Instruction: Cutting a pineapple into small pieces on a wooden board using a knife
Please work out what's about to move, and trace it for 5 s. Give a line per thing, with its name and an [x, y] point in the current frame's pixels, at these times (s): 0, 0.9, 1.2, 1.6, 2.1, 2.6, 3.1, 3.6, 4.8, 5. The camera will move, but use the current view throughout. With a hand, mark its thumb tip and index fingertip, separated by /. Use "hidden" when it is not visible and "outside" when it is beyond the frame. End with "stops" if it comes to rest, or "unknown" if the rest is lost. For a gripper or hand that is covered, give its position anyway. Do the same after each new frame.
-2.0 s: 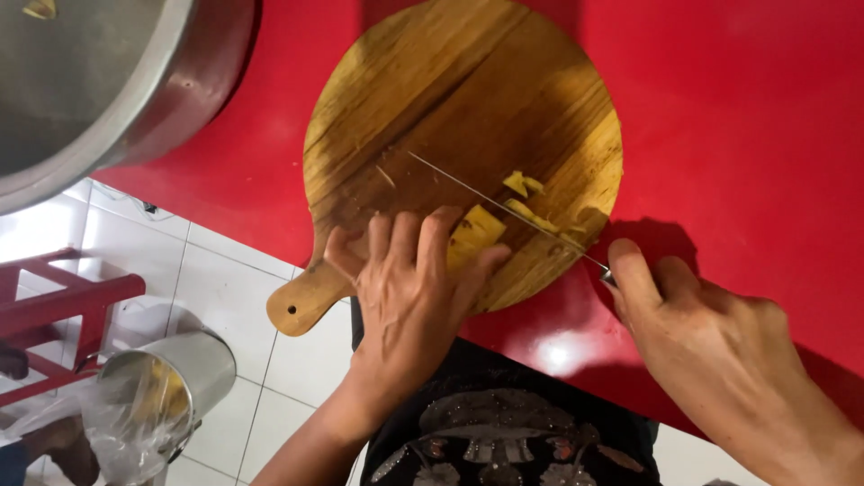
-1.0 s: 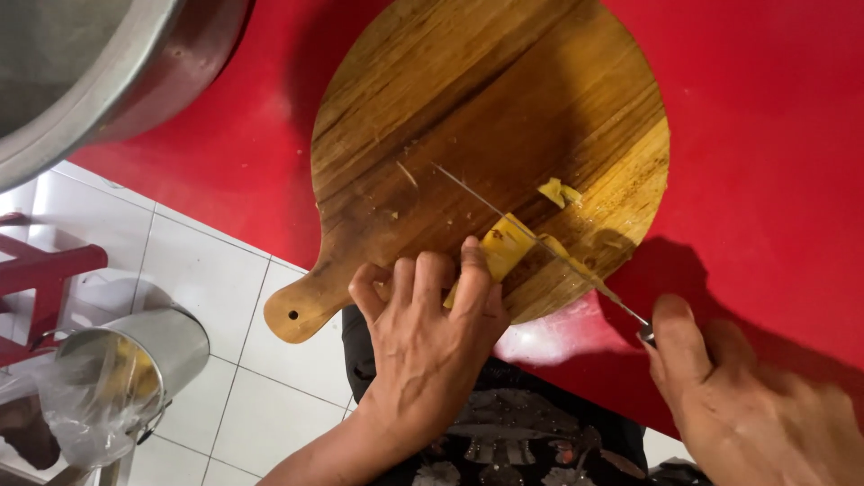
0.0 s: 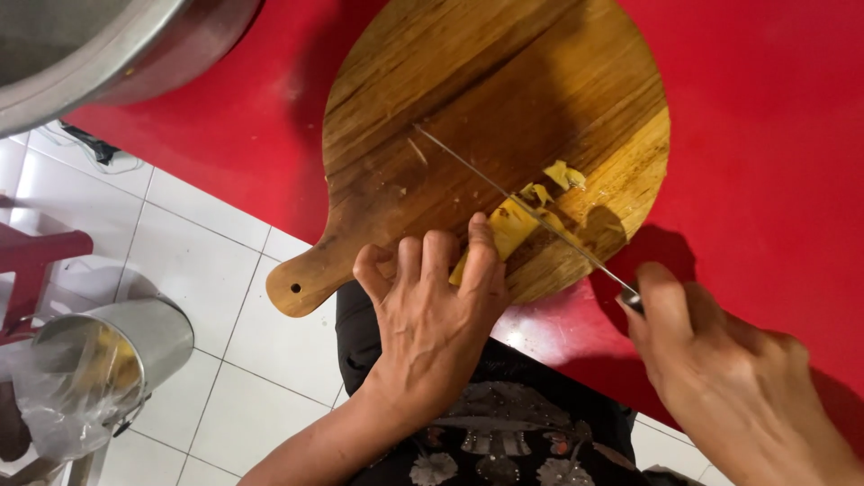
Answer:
kitchen knife: [533, 215] [547, 184] [534, 220] [514, 204] [522, 214] [524, 220] [525, 199] [529, 231] [537, 239] [541, 236]
right hand: [630, 310]/[660, 291] [626, 278]/[648, 256] [635, 307]/[657, 289] [614, 291]/[624, 272] [623, 311]/[644, 287] [650, 300]/[649, 300] [619, 274]/[636, 253] [641, 303]/[657, 299] [644, 318]/[662, 295] [650, 312]/[667, 289]

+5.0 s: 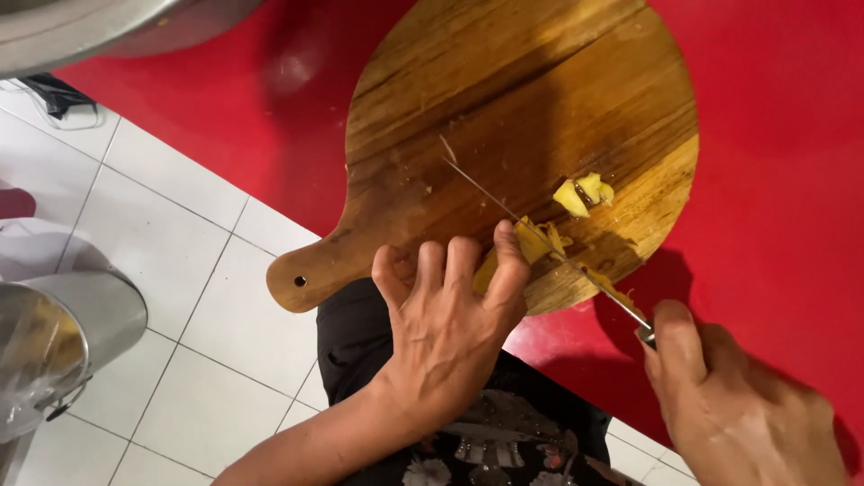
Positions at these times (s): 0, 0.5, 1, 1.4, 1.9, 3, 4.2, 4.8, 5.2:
kitchen knife: [556, 251] [517, 217] [563, 212] [593, 207] [598, 213] [612, 232] [623, 215] [559, 249] [555, 254]
pineapple wedge: [516, 251] [514, 253] [505, 253] [501, 266] [501, 266] [501, 266] [512, 254] [506, 243] [509, 240]
left hand: [495, 267]/[505, 230] [498, 262]/[503, 232] [506, 274]/[526, 235] [603, 323]/[608, 305] [623, 343]/[615, 340] [619, 275]/[612, 189] [528, 232]/[491, 236] [509, 229]/[473, 248] [505, 222]/[475, 254]
right hand: [659, 336]/[680, 316] [621, 312]/[629, 272] [685, 282]/[681, 256] [694, 291]/[717, 274] [712, 296]/[723, 267] [729, 266]/[713, 252] [687, 331]/[706, 306] [639, 347]/[654, 310] [636, 369]/[666, 352]

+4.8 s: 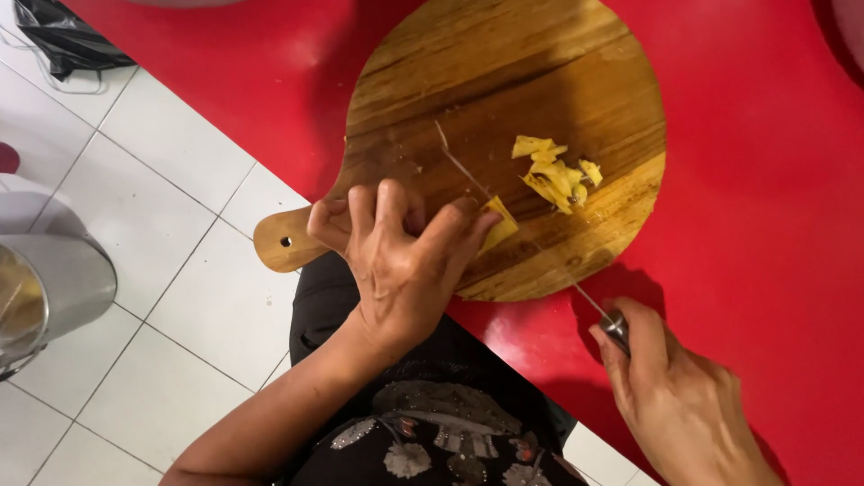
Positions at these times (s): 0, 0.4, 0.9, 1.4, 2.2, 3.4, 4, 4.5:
kitchen knife: [537, 247] [534, 254] [511, 231] [536, 253] [512, 224] [535, 200] [524, 218] [512, 206]
pineapple wedge: [489, 227] [491, 224] [480, 233] [484, 233] [471, 242] [496, 229] [497, 235] [493, 227]
left hand: [492, 208]/[457, 223] [489, 202]/[459, 229] [486, 215]/[460, 223] [483, 208]/[450, 235] [465, 248]/[447, 233] [462, 237]/[489, 210] [471, 239]/[492, 203] [454, 238]/[477, 210]
right hand: [602, 345]/[620, 311] [599, 369]/[627, 353] [579, 321]/[602, 319] [601, 353]/[627, 338] [579, 323]/[609, 313] [588, 300]/[617, 290] [584, 330]/[615, 322] [598, 281]/[620, 303]

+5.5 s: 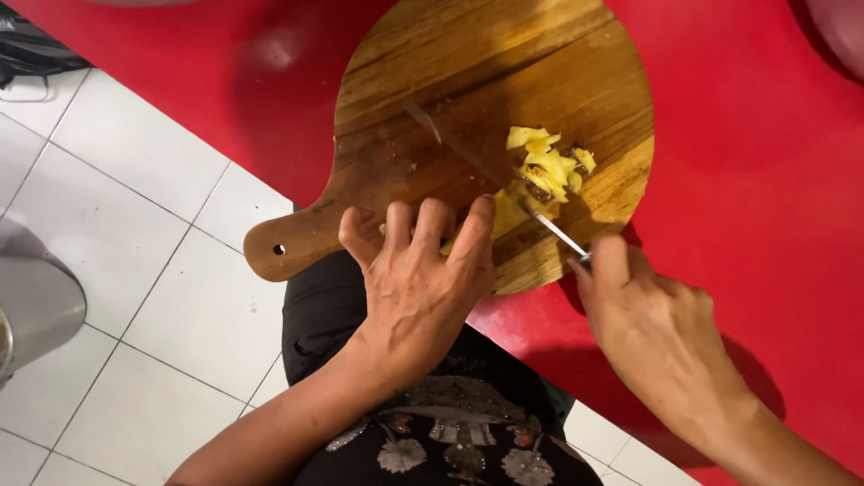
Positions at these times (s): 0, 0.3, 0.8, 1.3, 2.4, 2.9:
kitchen knife: [510, 192] [520, 213] [493, 200] [517, 218] [507, 201] [511, 216]
right hand: [579, 272]/[607, 278] [592, 317]/[616, 302] [582, 276]/[600, 276] [583, 325]/[610, 323] [569, 303]/[590, 304] [588, 318]/[605, 308]

